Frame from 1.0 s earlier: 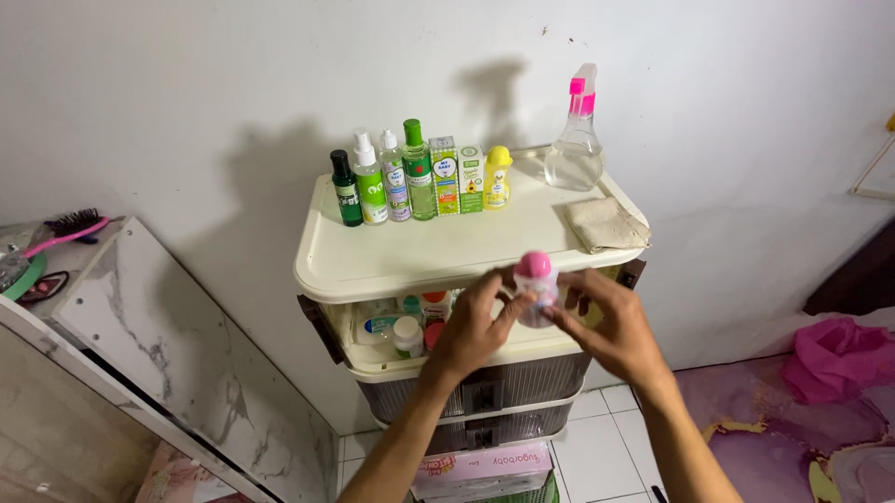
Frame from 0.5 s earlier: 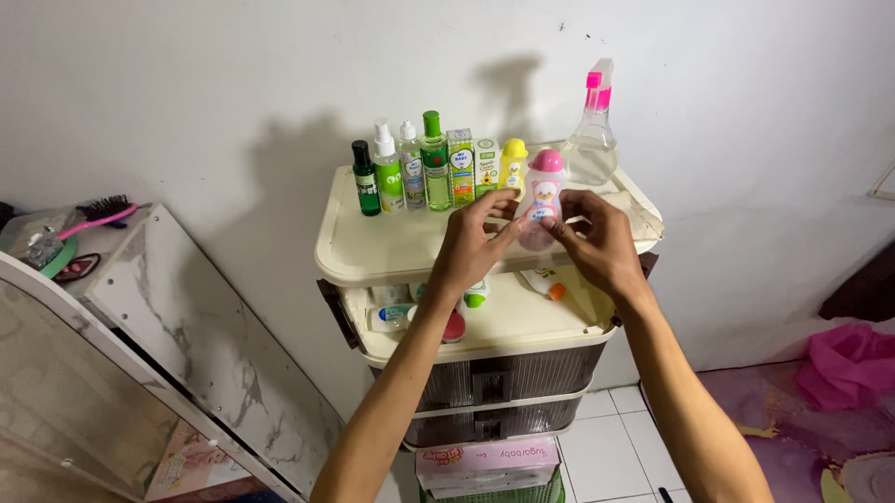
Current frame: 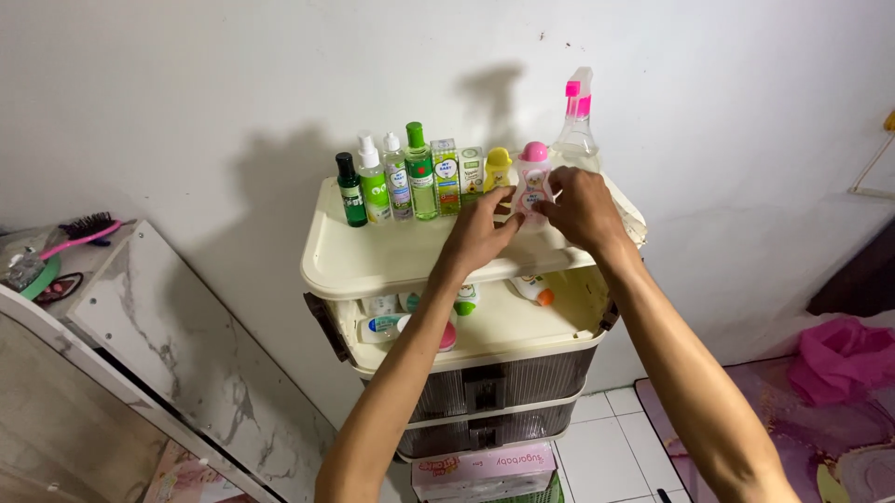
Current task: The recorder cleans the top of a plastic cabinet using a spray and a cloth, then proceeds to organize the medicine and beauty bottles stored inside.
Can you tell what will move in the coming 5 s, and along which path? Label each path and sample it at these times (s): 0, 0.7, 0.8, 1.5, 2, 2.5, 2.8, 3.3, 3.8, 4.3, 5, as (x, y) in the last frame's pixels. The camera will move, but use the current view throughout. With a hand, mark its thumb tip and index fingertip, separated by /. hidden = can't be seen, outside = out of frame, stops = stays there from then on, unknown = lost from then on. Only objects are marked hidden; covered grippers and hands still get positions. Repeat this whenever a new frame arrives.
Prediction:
pink baby bottle with round pink cap: (533, 184) (531, 168) stops
small cream jar with pink lid: (446, 337) (446, 337) (446, 337) (446, 337) (448, 340) (480, 335) (503, 301) (535, 228) (535, 211) stops
white jar with green label: (404, 326) (415, 335) (417, 337) (424, 343) (416, 338) (428, 339) (444, 338) (471, 329) (495, 287) (493, 212) (501, 205)
left hand: (522, 217)/(518, 190) (519, 232)/(509, 207) (517, 235)/(514, 209) (435, 346)/(433, 330) (433, 348)/(409, 313) (444, 347)/(417, 311) (463, 351)/(435, 309) (489, 344)/(463, 299) (512, 308)/(484, 251) (508, 227)/(486, 182) (519, 227)/(489, 182)
right hand: (536, 207)/(549, 195) (535, 182)/(551, 153) (540, 179)/(553, 149) (455, 353)/(462, 333) (448, 351)/(464, 328) (480, 348)/(494, 322) (505, 317)/(523, 282) (522, 240)/(552, 218) (535, 256)/(543, 244) (528, 281)/(529, 259) (537, 268)/(537, 246)

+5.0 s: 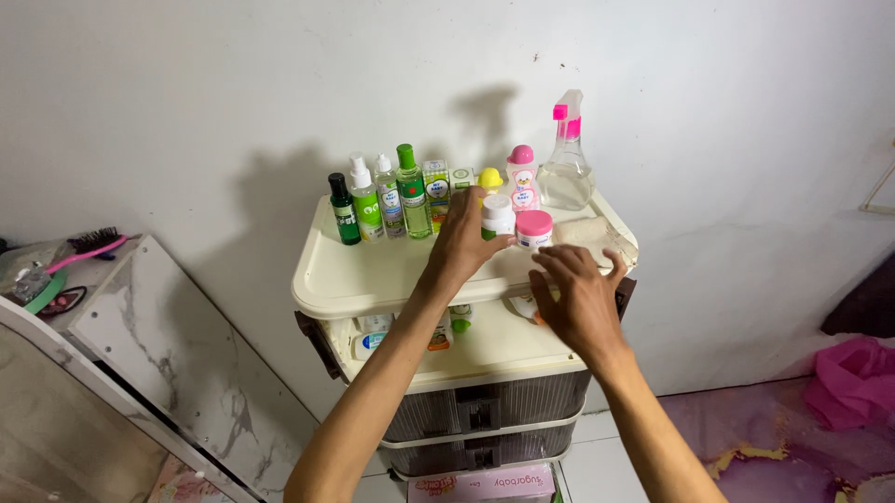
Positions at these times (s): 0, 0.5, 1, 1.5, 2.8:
white bottle with round orange cap: (441, 334) (441, 334) (441, 334) (441, 334) (465, 265)
left hand: (516, 240)/(487, 195) (505, 238)/(483, 198) (505, 238)/(484, 196) (458, 344)/(450, 340) (473, 292)/(449, 253)
right hand: (533, 282)/(534, 260) (538, 256)/(538, 243) (541, 254)/(540, 237) (487, 346)/(486, 328) (492, 307)/(502, 269)

